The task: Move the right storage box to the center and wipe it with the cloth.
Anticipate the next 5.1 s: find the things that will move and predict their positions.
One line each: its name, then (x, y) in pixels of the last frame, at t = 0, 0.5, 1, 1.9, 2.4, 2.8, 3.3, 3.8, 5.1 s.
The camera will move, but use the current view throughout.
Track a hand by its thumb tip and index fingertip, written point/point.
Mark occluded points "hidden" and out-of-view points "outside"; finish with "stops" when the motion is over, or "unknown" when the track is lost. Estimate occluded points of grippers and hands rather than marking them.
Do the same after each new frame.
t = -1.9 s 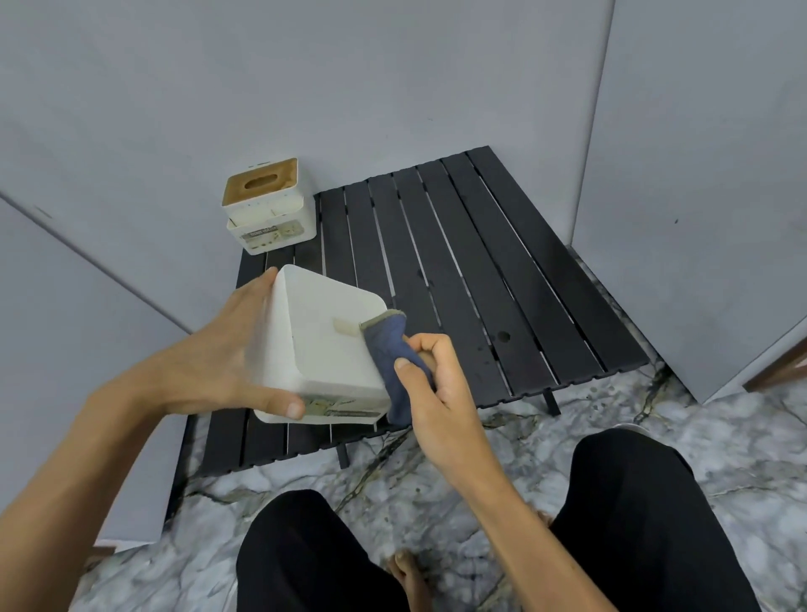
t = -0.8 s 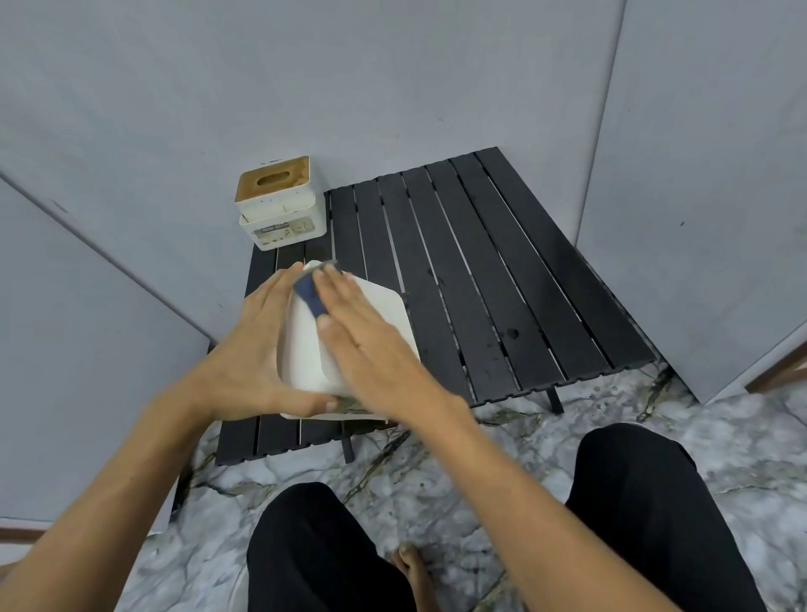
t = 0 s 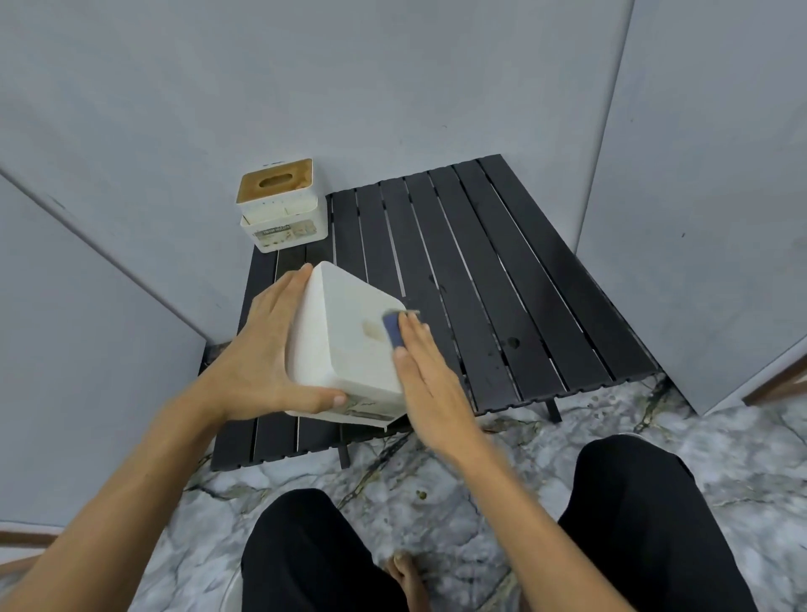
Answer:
white storage box with light wooden lid: (345, 346) (360, 343) (371, 348) (366, 350) (380, 351) (380, 351) (391, 348) (390, 314) (412, 291)
folded blue cloth: (396, 329) (381, 289) (424, 340) (334, 306) (334, 292) (350, 283) (386, 274) (470, 304) (402, 396)
left hand: (345, 400)/(315, 264) (377, 384)/(343, 256) (368, 378)/(332, 264) (342, 368)/(341, 269) (336, 368)/(335, 271) (336, 366)/(335, 270) (365, 383)/(347, 279) (376, 340)/(367, 247) (431, 292)/(405, 219)
right hand: (399, 347)/(402, 313) (361, 299)/(382, 271) (426, 323)/(403, 333) (361, 325)/(333, 298) (354, 314)/(332, 283) (366, 308)/(348, 275) (399, 296)/(385, 261) (481, 312)/(463, 293) (422, 420)/(405, 388)

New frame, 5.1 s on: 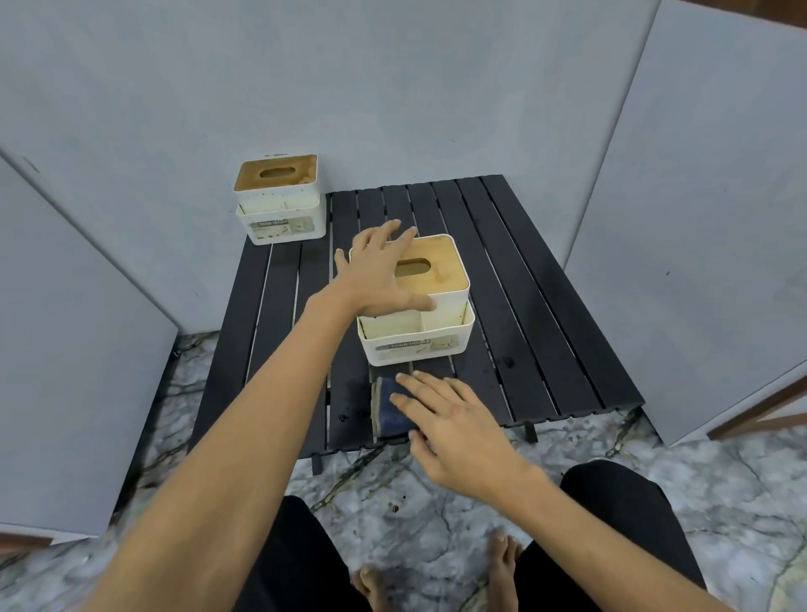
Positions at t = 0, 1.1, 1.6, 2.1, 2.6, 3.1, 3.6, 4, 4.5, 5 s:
white storage box with light wooden lid: (415, 300) (411, 299) (411, 295) (442, 235) (431, 265) (410, 291) stops
folded blue cloth: (397, 408) (424, 408) (424, 408) (424, 408) (424, 408) (424, 408) (398, 406) (402, 290) (411, 303) (425, 335)
left hand: (435, 303)/(414, 228) (387, 348)/(341, 299) (391, 341)/(378, 293) (420, 287)/(406, 241) (412, 310)/(401, 265) (386, 338)/(370, 289) (375, 304)/(375, 247) (369, 269)/(383, 252) (369, 270)/(383, 252) (359, 269)/(360, 251)
right hand: (415, 434)/(399, 398) (446, 338)/(483, 285) (430, 331)/(451, 280) (456, 278)/(481, 228) (449, 302)/(468, 257) (438, 325)/(473, 276) (413, 415)/(399, 400) (418, 303)/(414, 288) (423, 320)/(414, 301) (440, 353)/(434, 328)

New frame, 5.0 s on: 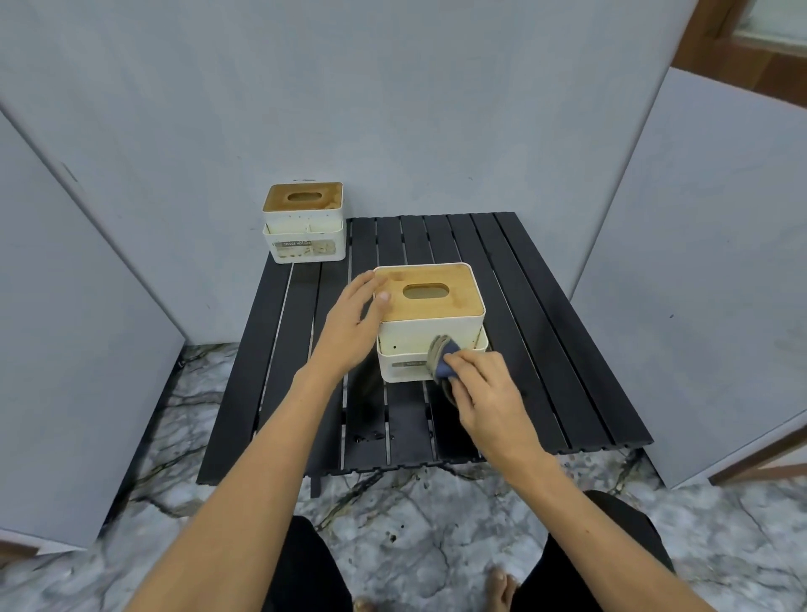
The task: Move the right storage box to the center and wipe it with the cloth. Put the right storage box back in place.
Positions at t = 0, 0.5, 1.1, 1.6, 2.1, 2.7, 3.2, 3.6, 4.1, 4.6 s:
white storage box with light wooden lid: (430, 322) (430, 322) (431, 317) (484, 246) (499, 217) stops
folded blue cloth: (444, 361) (441, 425) stops
left hand: (384, 294)/(384, 277) (411, 354)/(392, 307) (417, 356)/(400, 299) (473, 269)/(464, 226) (490, 232)/(481, 200) (495, 224)/(482, 194) (476, 236)/(451, 209) (450, 275)/(431, 248) (383, 351)/(356, 314) (340, 351)/(314, 318)
right hand: (458, 380)/(453, 355) (412, 444)/(408, 427) (448, 353)/(473, 304) (503, 266)/(519, 231) (517, 227)/(530, 199) (520, 220)/(534, 196) (523, 233)/(543, 206) (492, 288)/(511, 246) (457, 356)/(475, 296) (400, 352)/(416, 298)

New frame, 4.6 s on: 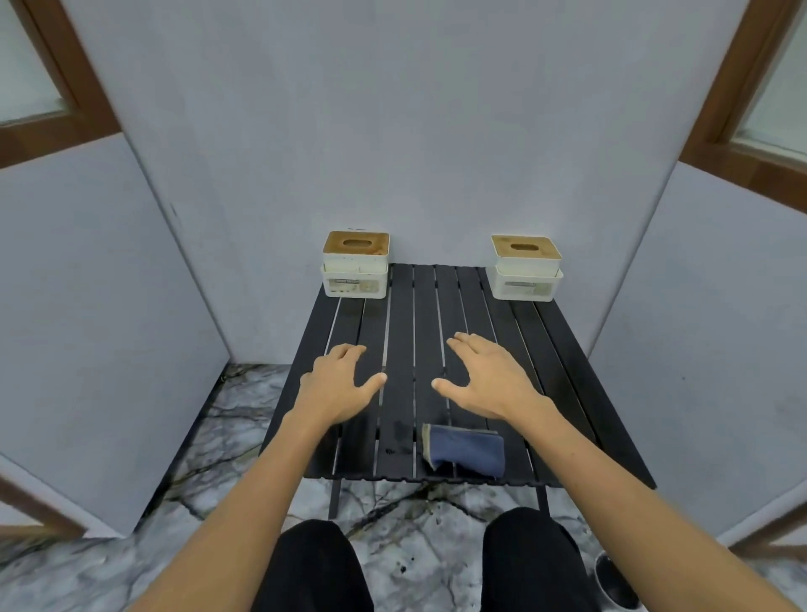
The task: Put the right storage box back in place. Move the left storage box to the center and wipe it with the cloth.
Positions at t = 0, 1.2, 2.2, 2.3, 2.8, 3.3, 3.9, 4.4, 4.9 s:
white storage box with stained darker wooden lid: (356, 264) (357, 263) (412, 298) (426, 311) (462, 356) (464, 369) stops
folded blue cloth: (464, 449) (464, 449) (464, 449) (464, 449) (464, 449) (464, 449) (468, 452) (465, 456) (468, 476)
left hand: (383, 373)/(363, 344) (344, 288)/(327, 264) (399, 331)/(382, 303) (411, 345)/(393, 316) (444, 395)/(426, 360) (443, 410)/(424, 371) (440, 461)/(442, 440) (449, 452)/(460, 445) (452, 446)/(455, 442)
right hand: (435, 378)/(450, 335) (370, 288)/(386, 262) (436, 324)/(444, 299) (450, 339)/(456, 312) (488, 393)/(494, 359) (489, 411)/(502, 374) (475, 469)/(500, 428) (482, 464)/(472, 451) (482, 492)/(478, 467)

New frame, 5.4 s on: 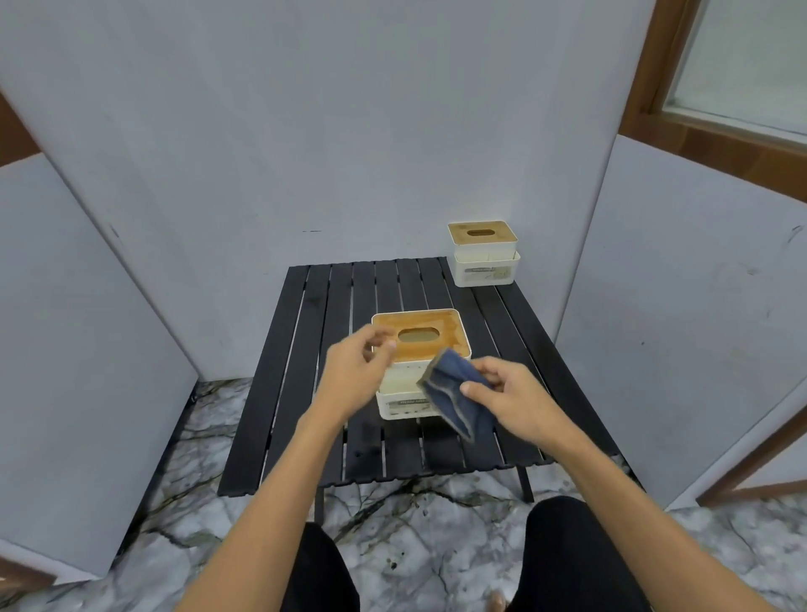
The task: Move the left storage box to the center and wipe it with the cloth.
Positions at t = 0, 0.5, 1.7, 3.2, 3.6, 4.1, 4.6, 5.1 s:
white storage box with stained darker wooden lid: (422, 363) (423, 365) (421, 379) (420, 379) (423, 381) (421, 382) (415, 396) (414, 391)
folded blue cloth: (456, 394) (447, 326) (437, 337) (443, 361) (437, 330) (460, 347) (453, 385) (429, 357)
left hand: (392, 341)/(398, 333) (401, 317)/(398, 308) (435, 380)/(397, 318) (440, 388)/(399, 322) (437, 388)/(399, 323) (418, 390)/(379, 335) (447, 422)/(392, 342) (430, 424)/(400, 337)
right hand: (465, 388)/(456, 377) (454, 321)/(460, 314) (444, 348)/(447, 317) (454, 376)/(452, 342) (448, 341)/(442, 315) (472, 359)/(458, 339) (471, 404)/(464, 372) (447, 365)/(441, 333)

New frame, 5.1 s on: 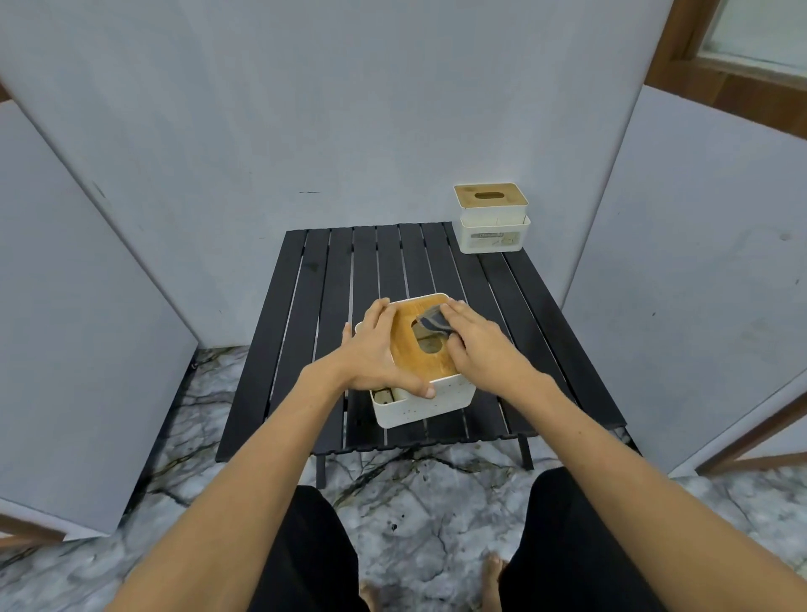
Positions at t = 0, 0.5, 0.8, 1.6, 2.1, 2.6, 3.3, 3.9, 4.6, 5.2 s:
white storage box with stained darker wooden lid: (417, 360) (417, 359) (418, 359) (418, 356) (423, 360) (423, 362) (413, 376) stops
folded blue cloth: (434, 324) (437, 338) (431, 317) (433, 321) (442, 371) (452, 341) (456, 342) (432, 345) (445, 363) (437, 342)
left hand: (434, 393)/(404, 303) (429, 390)/(400, 299) (429, 389)/(399, 300) (429, 387)/(398, 296) (437, 394)/(399, 334) (469, 400)/(390, 320) (463, 404)/(398, 326) (437, 404)/(404, 325) stops
right hand: (453, 333)/(447, 299) (454, 351)/(446, 317) (448, 328)/(440, 296) (454, 334)/(446, 303) (462, 389)/(446, 352) (472, 352)/(458, 320) (477, 356)/(467, 323) (454, 355)/(441, 322) (470, 382)/(453, 347) (462, 352)/(443, 324)

